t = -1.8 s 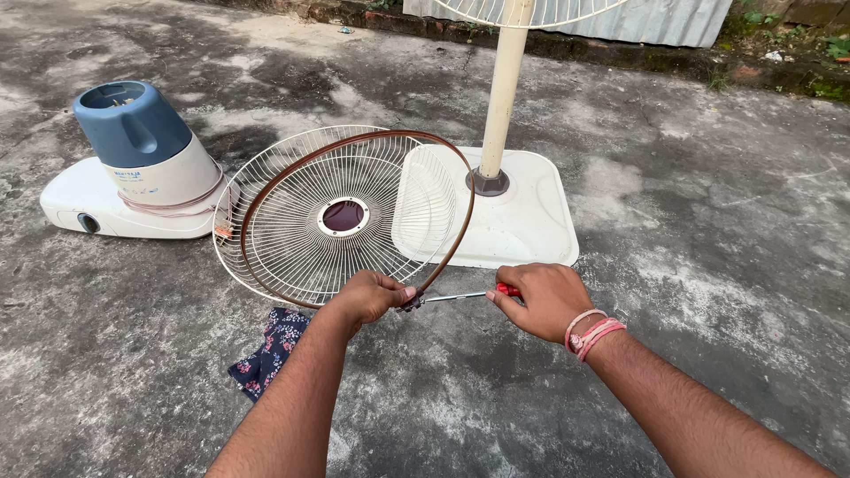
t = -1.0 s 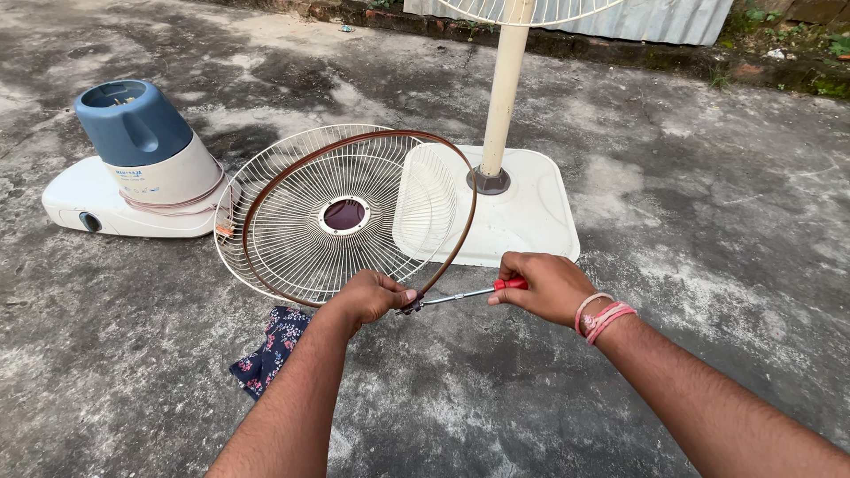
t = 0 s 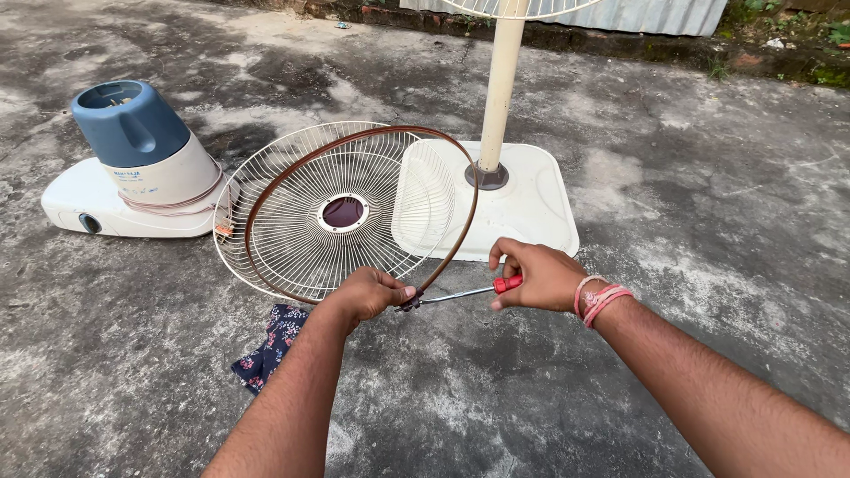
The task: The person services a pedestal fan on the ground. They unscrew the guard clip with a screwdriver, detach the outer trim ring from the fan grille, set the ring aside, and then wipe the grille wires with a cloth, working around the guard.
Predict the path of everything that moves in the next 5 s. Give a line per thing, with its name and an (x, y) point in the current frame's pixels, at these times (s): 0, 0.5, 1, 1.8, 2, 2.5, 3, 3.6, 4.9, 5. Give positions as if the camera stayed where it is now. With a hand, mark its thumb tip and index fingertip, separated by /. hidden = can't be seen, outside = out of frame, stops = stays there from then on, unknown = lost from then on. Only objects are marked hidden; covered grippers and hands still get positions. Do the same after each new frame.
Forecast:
left hand: (418, 294)/(410, 302) (417, 296)/(408, 305) (418, 294)/(409, 302) (412, 293)/(405, 301) (410, 293)/(404, 300) (410, 291)/(404, 301) (410, 285)/(404, 294) (411, 284)/(405, 294) (409, 278)/(405, 293) (406, 272)/(402, 290)
right hand: (496, 309)/(500, 276) (495, 311)/(501, 280) (497, 313)/(505, 285) (487, 297)/(497, 285) (484, 289)/(501, 300) (484, 290)/(505, 302) (488, 283)/(504, 300) (490, 302)/(501, 287) (483, 292)/(494, 283) (493, 292)/(494, 273)

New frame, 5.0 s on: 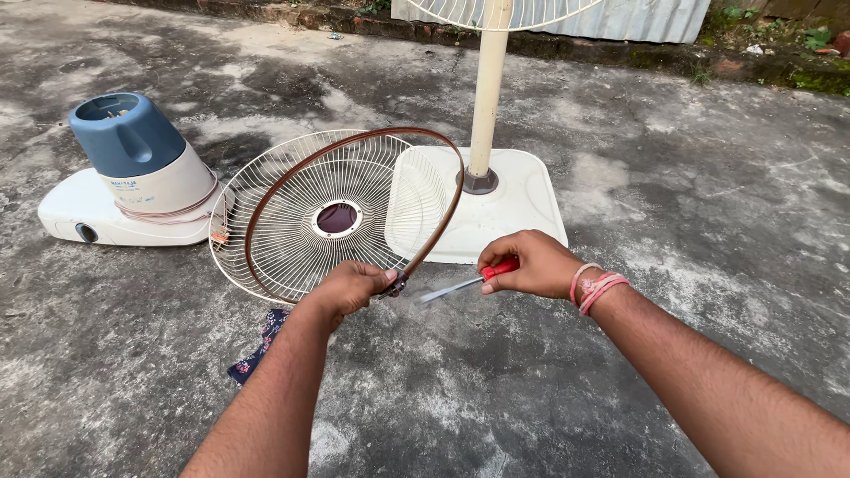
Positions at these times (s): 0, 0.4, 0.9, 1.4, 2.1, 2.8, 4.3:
brown trim ring: (355, 215) (357, 215) (363, 213) (363, 216) (381, 215) (377, 212) (299, 84)
red-handled screwdriver: (475, 279) (470, 268) (470, 263) (469, 266) (473, 267) (476, 276) (410, 290)
left hand: (399, 276)/(395, 294) (399, 277)/(395, 295) (403, 276)/(397, 294) (403, 276)/(400, 294) (413, 278)/(408, 293) (409, 272)/(404, 282) (327, 218)/(319, 225)
right hand: (484, 293)/(485, 275) (479, 282)/(483, 261) (476, 281)/(484, 258) (477, 285)/(484, 261) (482, 285)/(494, 259) (473, 268)/(496, 285) (420, 304)/(414, 299)

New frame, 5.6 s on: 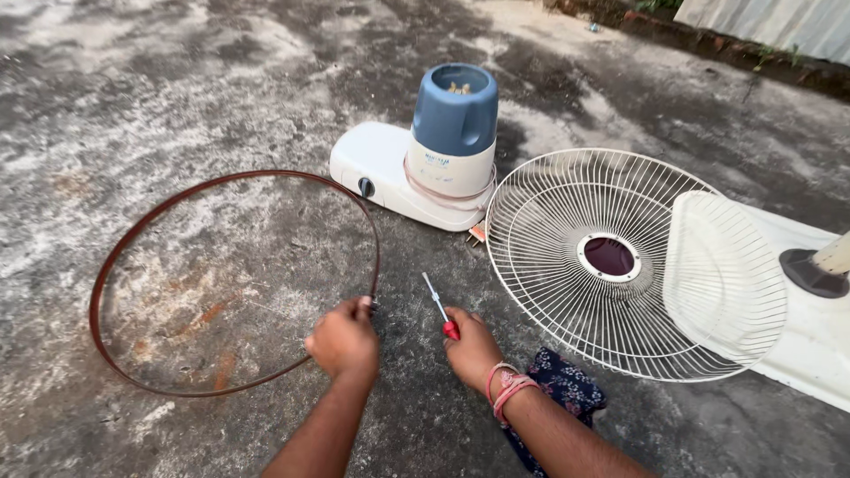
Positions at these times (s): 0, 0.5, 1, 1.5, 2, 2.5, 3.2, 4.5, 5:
brown trim ring: (235, 283) (254, 279) (340, 254) stops
red-handled screwdriver: (445, 319) (425, 313) stops
navy floral cloth: (560, 396) (560, 396) (560, 396) (570, 377) (614, 313) (708, 400) (738, 453) (745, 446) (737, 438)
white wire front fan grille: (608, 256) (608, 256) (608, 256) (600, 257) (611, 269) (617, 318) (610, 321) (619, 317) (616, 314)
left hand: (365, 302)/(360, 308) (401, 296)/(389, 275) (513, 324)/(499, 322) (545, 387)/(554, 354) (558, 309)/(565, 281) (630, 382)/(647, 367) (689, 411)/(664, 390) (695, 434)/(692, 422) (693, 410)/(677, 409)
right hand: (446, 338)/(447, 307) (446, 340)/(439, 304) (567, 356)/(580, 322) (591, 360)/(594, 363) (632, 378)/(626, 374) (713, 457)/(699, 432) (749, 421)/(708, 403) (760, 423)/(712, 394) (745, 418)/(701, 392)

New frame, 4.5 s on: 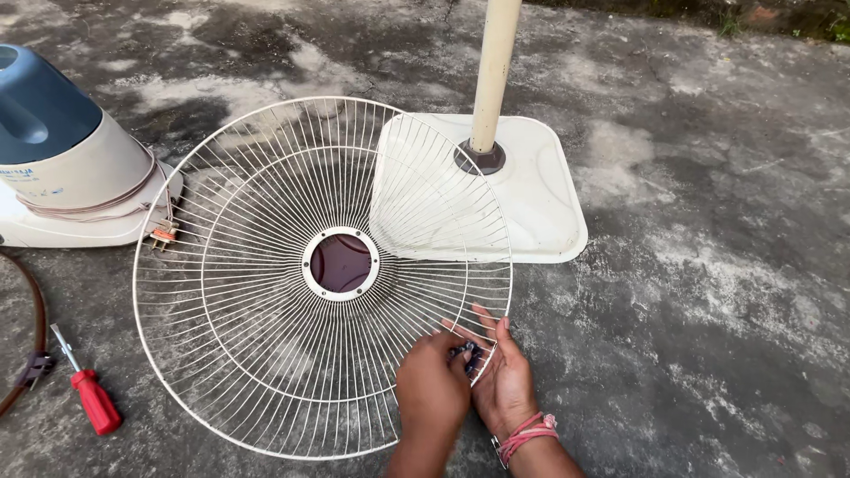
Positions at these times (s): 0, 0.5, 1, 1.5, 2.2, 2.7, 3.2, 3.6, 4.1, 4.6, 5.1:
navy floral cloth: (465, 357) (453, 352) (438, 307) (442, 321) (441, 320) (447, 268) (446, 272) (451, 261) (448, 271) (401, 272) (425, 283)
white wire front fan grille: (340, 263) (341, 260) (309, 237) (318, 234) (326, 230) (321, 175) (317, 206) (310, 206) (322, 207) (291, 186) (370, 173)
left hand: (461, 354)/(457, 342) (450, 330)/(441, 335) (431, 325)/(426, 304) (440, 331)/(437, 323) (443, 335)/(440, 318) (451, 274)/(443, 254) (451, 263)/(445, 247) (455, 254)/(448, 237) (461, 268)/(454, 258) (420, 269)/(414, 256) (434, 289)/(436, 280)
right hand: (508, 313)/(471, 302) (503, 313)/(469, 302) (484, 272)/(447, 262) (487, 275)/(452, 269) (487, 270)/(454, 266) (520, 197)/(485, 187) (507, 194)/(476, 185) (462, 196)/(453, 154) (433, 108)/(441, 153) (450, 177)/(434, 172) (496, 163)/(491, 147)

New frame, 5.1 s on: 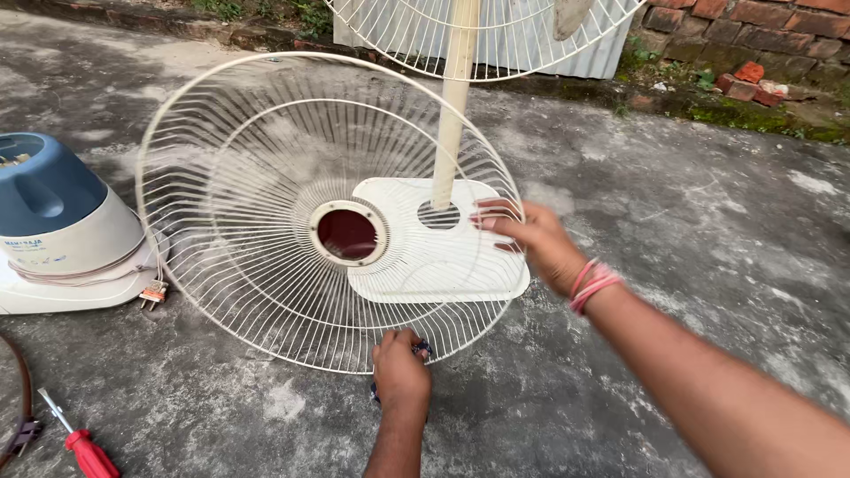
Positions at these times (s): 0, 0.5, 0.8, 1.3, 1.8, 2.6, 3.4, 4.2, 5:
navy floral cloth: (416, 353) (416, 363) (406, 348) (405, 372) (406, 363) (401, 359) (391, 350) (379, 347) (388, 361)
white wire front fan grille: (347, 234) (362, 237) (371, 239) (371, 247) (354, 255) (329, 277) (328, 279) (332, 274) (349, 262)
left hand: (419, 355)/(420, 345) (415, 367)/(418, 351) (409, 346)/(412, 341) (407, 370)/(417, 358) (409, 357)/(414, 344) (398, 359)/(408, 346) (387, 351)/(392, 335) (378, 350)/(381, 336) (380, 364)/(395, 350)
right hand: (485, 221)/(476, 205) (475, 165)/(469, 137) (487, 171)/(479, 145) (479, 185)/(474, 147) (464, 187)/(460, 150) (445, 200)/(421, 170) (441, 196)/(425, 168) (440, 197)/(425, 173) (462, 197)/(449, 167)

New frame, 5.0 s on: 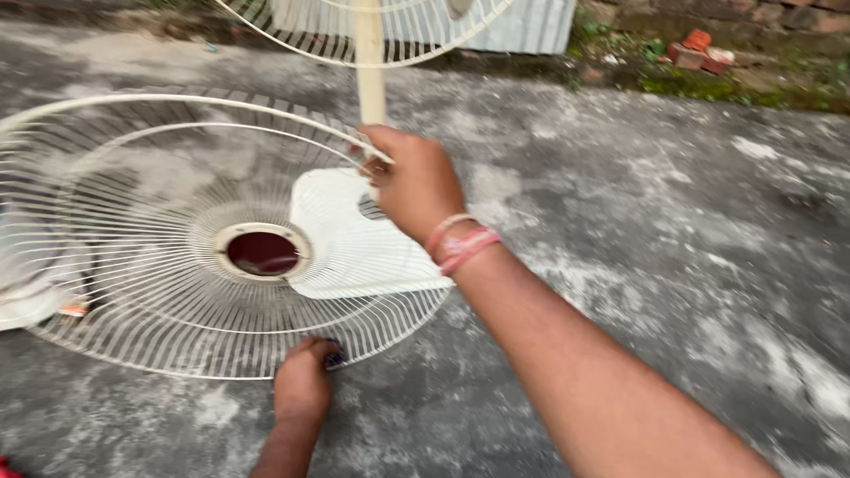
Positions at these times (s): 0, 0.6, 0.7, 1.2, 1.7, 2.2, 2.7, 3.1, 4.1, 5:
navy floral cloth: (329, 356) (334, 354) (336, 354) (331, 353) (338, 353) (344, 358) (349, 346) (337, 371) (335, 356) (336, 365)
white wire front fan grille: (262, 252) (315, 225) (312, 225) (311, 223) (302, 230) (284, 267) (280, 268) (267, 285) (265, 300) (263, 301)
left hand: (320, 360)/(337, 343) (330, 355)/(343, 346) (330, 355)/(343, 346) (322, 359)/(336, 347) (325, 363)/(341, 347) (341, 357)/(348, 345) (338, 350)/(348, 337) (346, 361)/(352, 348) (337, 355)/(339, 342) (349, 342)/(353, 340)
right hand: (377, 169)/(356, 134) (383, 299)/(383, 291) (378, 333)/(362, 304) (380, 326)/(406, 323) (384, 336)/(392, 316) (385, 323)/(387, 315) (385, 328)/(388, 313) (381, 327)/(381, 318) (370, 344)/(344, 349) (371, 337)/(348, 343)

